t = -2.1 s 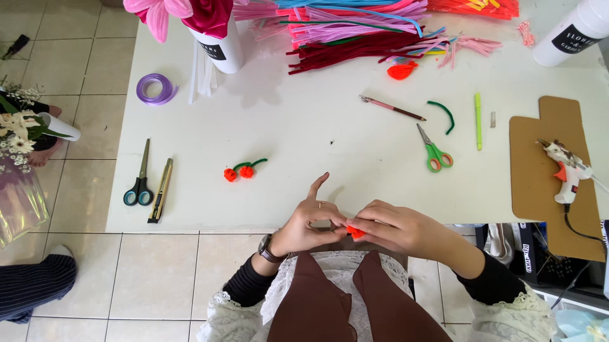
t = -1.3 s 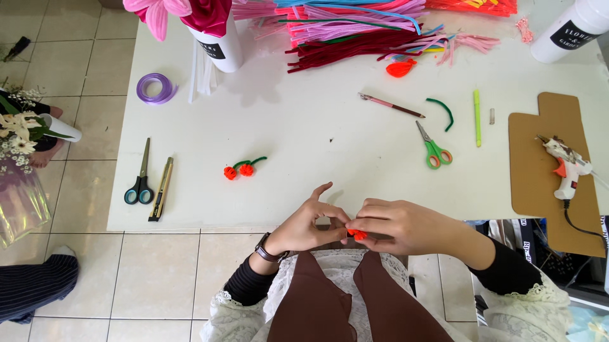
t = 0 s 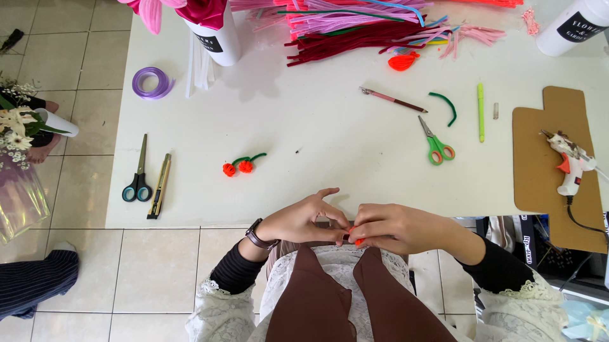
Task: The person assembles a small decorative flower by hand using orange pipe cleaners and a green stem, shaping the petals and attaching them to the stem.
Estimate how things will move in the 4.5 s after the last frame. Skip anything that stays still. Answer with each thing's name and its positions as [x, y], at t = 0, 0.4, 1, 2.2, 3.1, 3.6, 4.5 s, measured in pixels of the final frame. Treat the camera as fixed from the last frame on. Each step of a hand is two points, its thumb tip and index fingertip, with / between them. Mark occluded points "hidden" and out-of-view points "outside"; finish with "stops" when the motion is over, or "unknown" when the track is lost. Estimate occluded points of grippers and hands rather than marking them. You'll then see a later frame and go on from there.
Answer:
orange pipe cleaner flower with green stem: [357, 237] [354, 224] [356, 226] [355, 212] [353, 204] [357, 214] [354, 219]
left hand: [347, 238]/[347, 241] [344, 226]/[345, 227] [346, 225]/[350, 225] [349, 218]/[350, 220] [346, 209]/[348, 208] [347, 215]/[349, 213] [344, 216]/[349, 216]
right hand: [358, 245]/[357, 244] [355, 240]/[346, 215] [356, 231]/[350, 223] [360, 220]/[353, 223] [359, 216]/[353, 192] [354, 219]/[350, 212] [354, 222]/[349, 218]

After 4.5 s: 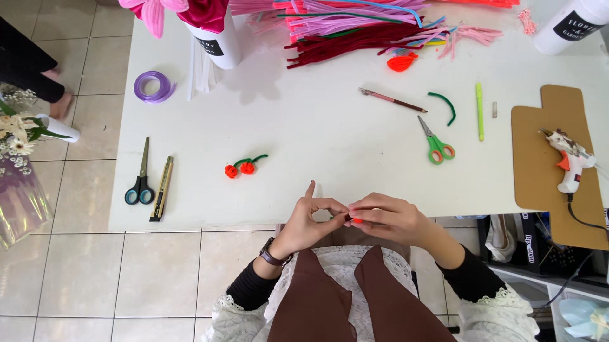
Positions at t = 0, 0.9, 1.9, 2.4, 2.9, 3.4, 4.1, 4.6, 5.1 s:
orange pipe cleaner flower with green stem: [356, 219] [339, 201] [343, 198] [341, 197] [338, 190] [343, 192] [334, 188] stops
left hand: [346, 216]/[351, 216] [336, 200]/[338, 201] [349, 196]/[350, 201] [344, 195]/[344, 199] [335, 184]/[339, 189] [339, 187]/[343, 188] [337, 187]/[339, 192] [342, 194]/[342, 199] [332, 183]/[336, 188]
right hand: [356, 222]/[351, 218] [364, 207]/[360, 188] [347, 203]/[352, 198] [345, 202]/[352, 200] [339, 202]/[349, 174] [345, 195]/[342, 185] [339, 198]/[344, 196] [345, 193]/[343, 194] [345, 191]/[346, 192]

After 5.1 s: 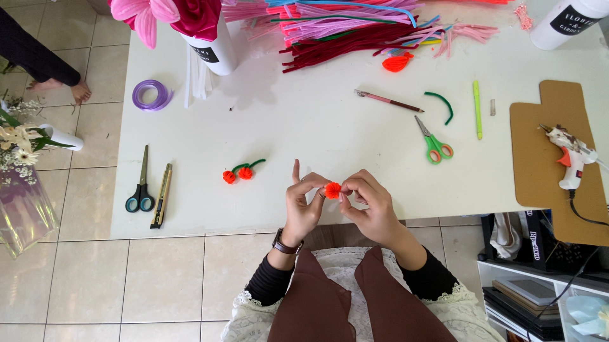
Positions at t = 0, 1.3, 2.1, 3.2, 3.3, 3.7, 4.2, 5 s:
orange pipe cleaner flower with green stem: [332, 190] [333, 180] [336, 186] [342, 190] [343, 189] stops
right hand: [341, 193]/[342, 194] [339, 187]/[340, 186] [338, 192]/[340, 181] [345, 195]/[350, 188] [346, 195]/[352, 190] [343, 200]/[347, 180] [346, 193]/[344, 187] [346, 196]/[343, 186]

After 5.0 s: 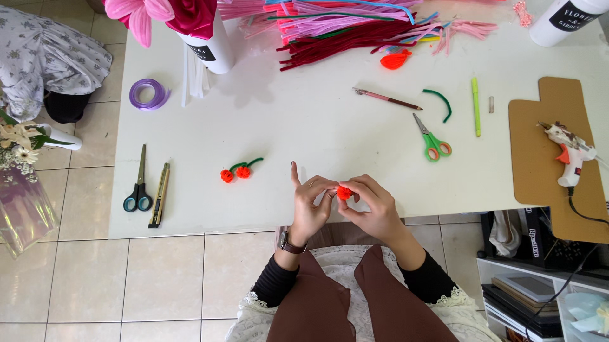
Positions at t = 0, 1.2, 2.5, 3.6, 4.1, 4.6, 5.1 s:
right hand: [343, 196]/[340, 185] [337, 197]/[342, 182] [340, 195]/[342, 193] [343, 204]/[351, 188] [341, 202]/[349, 197] stops

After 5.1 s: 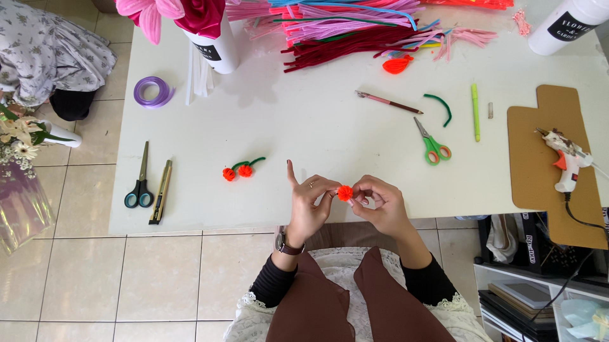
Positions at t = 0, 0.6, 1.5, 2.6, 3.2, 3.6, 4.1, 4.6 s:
right hand: [349, 201]/[351, 196] [347, 199]/[349, 193] [347, 197]/[349, 193] [344, 199]/[349, 180] [346, 195]/[350, 194] [348, 197]/[351, 191] [345, 204]/[349, 187] [349, 200]/[351, 194]

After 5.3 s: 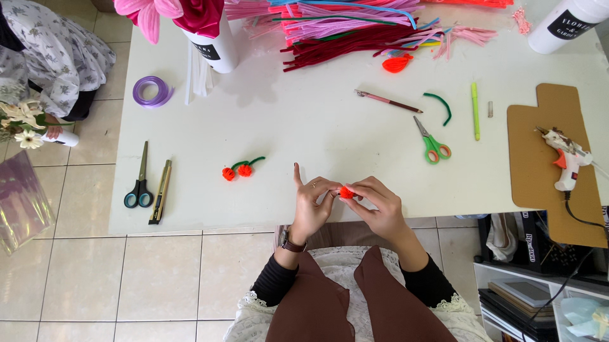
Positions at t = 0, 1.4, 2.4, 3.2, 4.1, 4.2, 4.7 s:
orange pipe cleaner flower with green stem: [346, 192] [334, 184] [337, 179] [337, 175] [343, 178] stops
right hand: [344, 197]/[344, 188] [339, 194]/[336, 198] [352, 185]/[348, 187] [345, 184]/[350, 183] [351, 186]/[356, 184] [353, 185]/[358, 184] [354, 182]/[360, 181]

